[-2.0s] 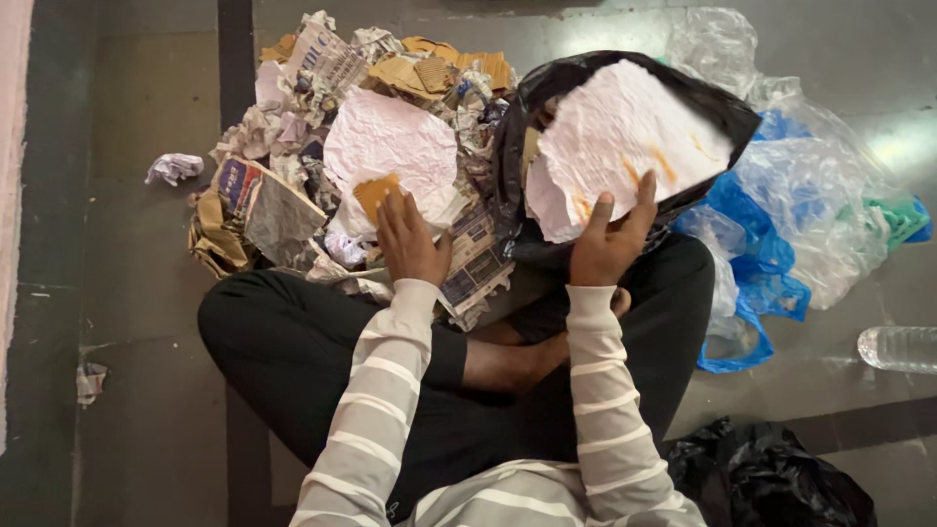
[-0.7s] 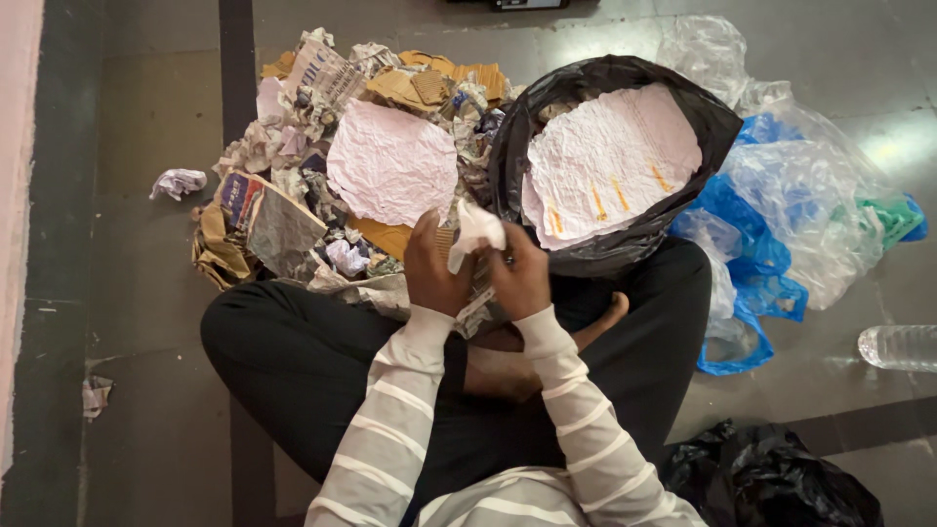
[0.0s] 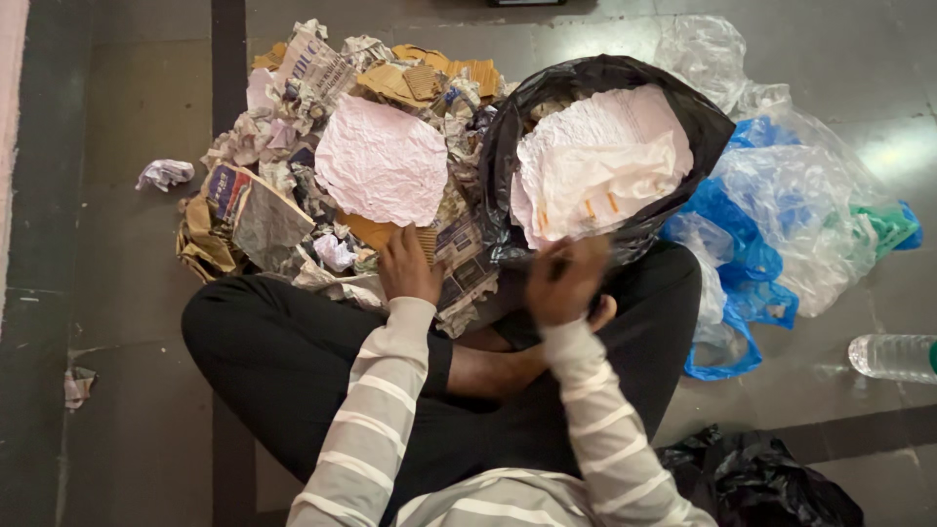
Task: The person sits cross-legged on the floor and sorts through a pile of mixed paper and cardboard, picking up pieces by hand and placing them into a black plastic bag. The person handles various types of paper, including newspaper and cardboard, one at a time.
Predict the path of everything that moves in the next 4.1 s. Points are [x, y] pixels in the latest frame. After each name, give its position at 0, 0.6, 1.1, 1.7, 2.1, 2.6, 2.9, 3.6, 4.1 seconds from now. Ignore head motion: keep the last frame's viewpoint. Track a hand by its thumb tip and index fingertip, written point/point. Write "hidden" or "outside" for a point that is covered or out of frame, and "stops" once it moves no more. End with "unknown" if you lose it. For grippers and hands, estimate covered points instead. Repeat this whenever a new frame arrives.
torn corrugated cardboard scrap: hidden [404, 242] [575, 158] [587, 170] [587, 170] [587, 170] hidden hidden hidden
wrinkled pale pink paper sheet: [381, 161] [381, 161] [381, 161] [387, 152] [385, 159] [472, 104] [608, 155] [620, 158] [654, 148]
square brown cardboard piece: [375, 233] [375, 233] [375, 233] [375, 233] [375, 233] [375, 233] [375, 233] [375, 233] [401, 202]
left hand: [442, 262]/[412, 223] [407, 254]/[398, 231] [615, 197]/[601, 173] [460, 177]/[418, 135] [432, 201]/[413, 176] [511, 155]/[535, 115] [588, 212]/[621, 180] [593, 189]/[588, 163] [438, 227]/[394, 190]
right hand: [559, 247]/[571, 239] [456, 291]/[455, 272] [462, 308]/[462, 283] [470, 273]/[467, 253] [455, 256]/[458, 223] [447, 259]/[453, 228] [459, 263]/[464, 235] [455, 251]/[454, 231] [477, 256]/[479, 242]

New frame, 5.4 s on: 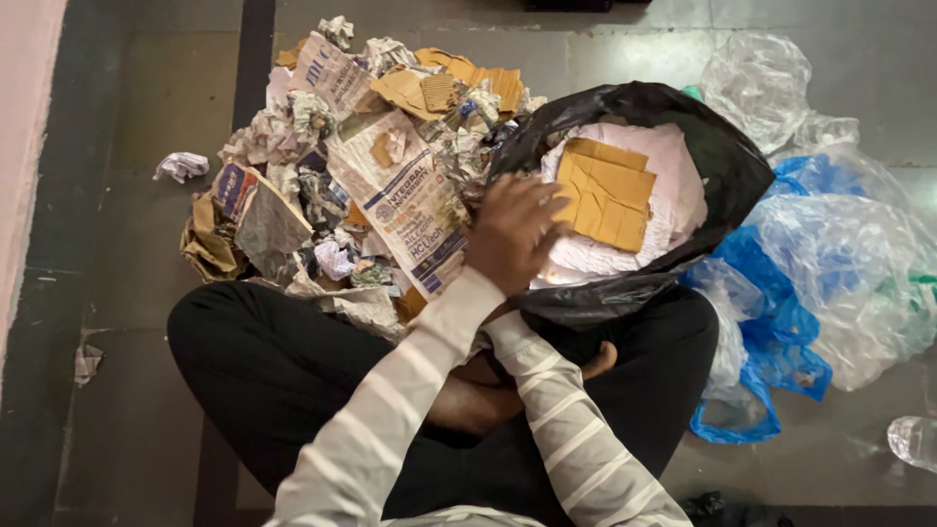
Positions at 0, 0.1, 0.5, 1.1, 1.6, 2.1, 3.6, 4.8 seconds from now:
long newspaper sheet with blue print: [403, 198] [403, 198] [364, 181] [366, 179] [442, 272] [403, 228] [670, 162] [641, 172]
open black plastic bag: [630, 202] [630, 202] [630, 202] [630, 202] [630, 202] [630, 202] [643, 191] [664, 188]
left hand: [560, 224]/[559, 198] [474, 213]/[457, 190] [424, 227]/[391, 202] [400, 225]/[379, 214] [417, 287]/[393, 267] [426, 257]/[427, 253] [652, 206]/[624, 159] [244, 159]/[206, 150]
right hand: [459, 267]/[457, 236] [453, 266]/[449, 232] [447, 291]/[421, 258] [446, 284]/[466, 238] [458, 252]/[463, 235] [467, 273]/[425, 267] [470, 252]/[471, 241] [534, 241]/[544, 214]

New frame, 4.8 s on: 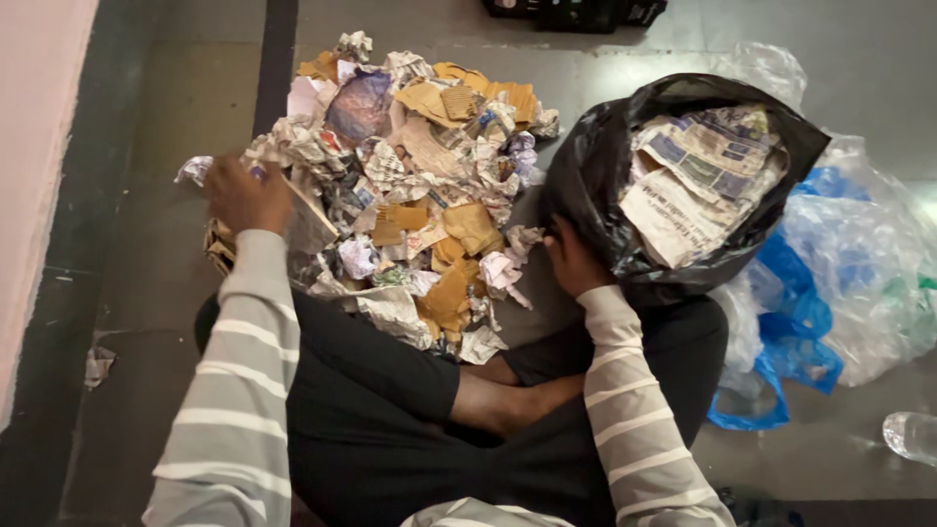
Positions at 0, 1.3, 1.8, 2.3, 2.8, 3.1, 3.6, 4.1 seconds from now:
open black plastic bag: [676, 187] [633, 170] stops
newspaper piece with colourful advert: hidden [418, 248] [418, 248] [427, 221] [523, 203] [769, 113] [688, 175] [712, 192]
crumpled brown paper with black print: [220, 244] hidden [306, 217] [305, 204] [297, 198] [305, 205] [226, 178] [359, 222]
left hand: [274, 158]/[237, 148] [335, 177]/[316, 163] [303, 175]/[290, 178] [311, 217]/[291, 189] [309, 205]/[270, 177] [315, 215]/[268, 194] [238, 179]/[181, 176] [373, 232]/[326, 195]
right hand: [548, 241]/[557, 215] [434, 182]/[459, 143] [458, 205]/[468, 194] [473, 213]/[479, 210] [589, 199]/[591, 179] [796, 163]/[818, 143] [629, 211]/[655, 200] [446, 290]/[452, 250]

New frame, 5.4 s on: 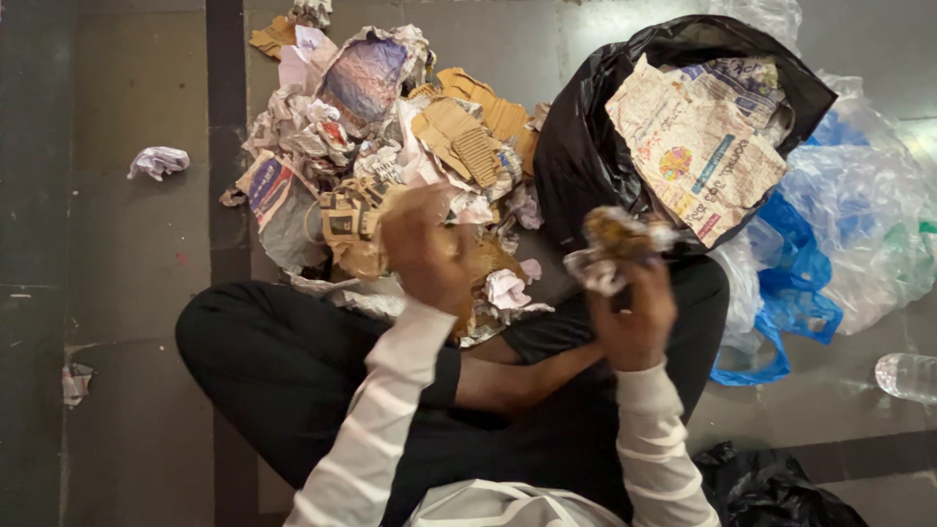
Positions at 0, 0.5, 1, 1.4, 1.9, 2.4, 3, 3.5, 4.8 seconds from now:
open black plastic bag: [674, 139] [674, 146] [694, 123] [673, 139] stops
crumpled brown paper with black print: [356, 227] [356, 227] [356, 227] [356, 227] [356, 227] [367, 233] [310, 215] [315, 210] [315, 210]
wad of brown and white paper scraps: [618, 246] [747, 99] [640, 77] hidden hidden hidden hidden hidden hidden
small brown cardboard piece: hidden hidden hidden hidden [495, 259] [485, 261] [542, 240] [781, 92] [667, 76]
crumpled pink-white paper wad: [507, 290] [507, 290] [507, 290] [507, 290] [507, 290] [507, 290] [507, 290] [507, 290] [560, 256]
left hand: [467, 212]/[442, 186] [612, 101]/[595, 66] [595, 13]/[581, 22] [579, 45]/[566, 29] [390, 162]/[366, 123] [379, 239]/[345, 195] [392, 214]/[385, 178] [426, 256]/[451, 229] [398, 237]/[401, 195]
right hand: [596, 278]/[616, 261] [699, 132]/[733, 117] [622, 119]/[638, 79] [659, 77]/[673, 59] [545, 232]/[552, 208] [474, 265]/[504, 226] [552, 257]/[562, 247] [764, 116]/[777, 107] [563, 260]/[563, 224]

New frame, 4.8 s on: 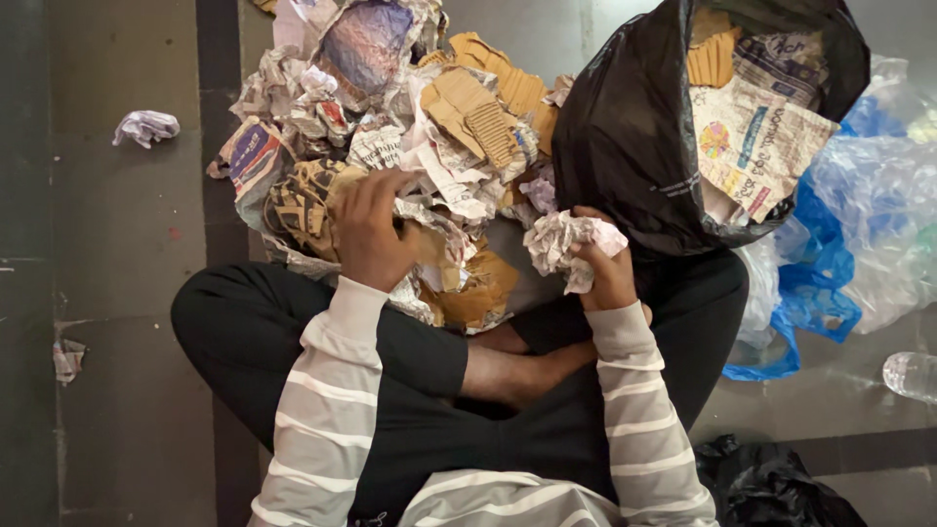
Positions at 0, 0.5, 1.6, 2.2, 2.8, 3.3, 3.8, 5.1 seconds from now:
crumpled pink-white paper wad: [574, 244] [862, 110] [709, 90] stops
crumpled lilac paper and newsprint wad: [537, 196] [537, 196] [538, 191] [540, 251] [874, 134] [757, 48] [769, 66] [769, 66]
bunch of cardboard scraps with newspaper strip: [476, 290] [476, 290] [476, 290] [476, 290] [476, 290] [476, 290] [476, 290] [457, 277]
left hand: [405, 222]/[408, 178] [417, 218]/[418, 186] [406, 193]/[411, 207] [404, 194]/[410, 196] [406, 195]/[412, 194] [404, 193]/[411, 192] [489, 247]/[483, 230] [405, 223]/[412, 200]
right hand: [577, 249]/[578, 210] [921, 79]/[903, 49] [518, 229]/[527, 189] [553, 243]/[540, 224] [910, 158]/[914, 137] [793, 66]/[823, 27] [621, 229]/[622, 238] [485, 295]/[492, 258]

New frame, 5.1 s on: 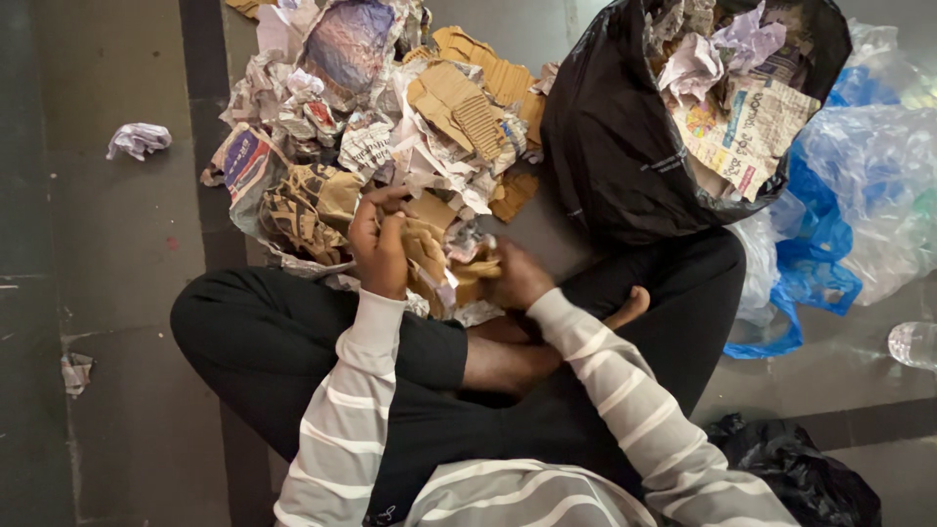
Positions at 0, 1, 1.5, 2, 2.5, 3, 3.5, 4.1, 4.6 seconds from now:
open black plastic bag: [685, 120] [685, 120] [685, 120] [685, 120] [685, 120] [685, 120] [685, 120] [685, 120] [690, 92]
bunch of cardboard scraps with newspaper strip: [451, 268] [487, 289] [497, 292] [654, 232] [773, 267] [803, 257] [503, 303] [862, 245] outside
left hand: [396, 216]/[402, 193] [464, 228]/[485, 223] [472, 229]/[489, 220] [483, 258]/[477, 245] [433, 209]/[424, 204] [430, 204]/[430, 210] [440, 207]/[440, 210] [567, 192]/[551, 181] [626, 140]/[610, 136]
right hand: [482, 286]/[487, 249] [482, 307]/[483, 246] [499, 301]/[493, 262] [650, 237]/[649, 200] [790, 272]/[783, 226] [781, 247]/[792, 219] [513, 318]/[505, 278] [898, 236]/[849, 217] outside

